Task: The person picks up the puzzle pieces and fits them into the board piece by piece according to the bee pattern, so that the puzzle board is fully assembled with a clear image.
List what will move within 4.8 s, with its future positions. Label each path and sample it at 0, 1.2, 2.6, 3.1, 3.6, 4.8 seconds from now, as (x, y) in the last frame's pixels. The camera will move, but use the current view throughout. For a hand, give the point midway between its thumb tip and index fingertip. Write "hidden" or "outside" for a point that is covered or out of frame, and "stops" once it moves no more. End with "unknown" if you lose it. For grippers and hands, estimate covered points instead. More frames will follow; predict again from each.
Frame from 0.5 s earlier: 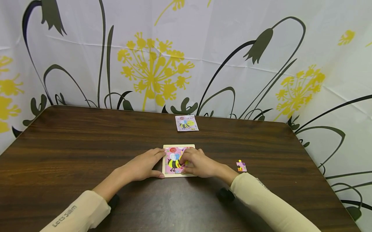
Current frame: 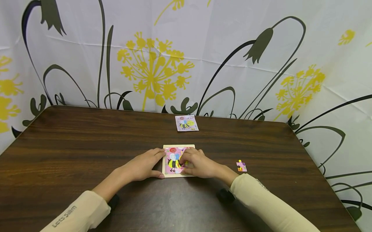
right hand: (174, 168) (173, 169) (186, 163) (216, 159) (234, 166) (232, 165)

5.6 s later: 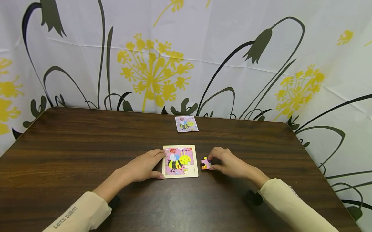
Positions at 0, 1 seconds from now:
pink corner puzzle piece with yellow tab: (206, 164) (189, 169)
right hand: (201, 165) (185, 169)

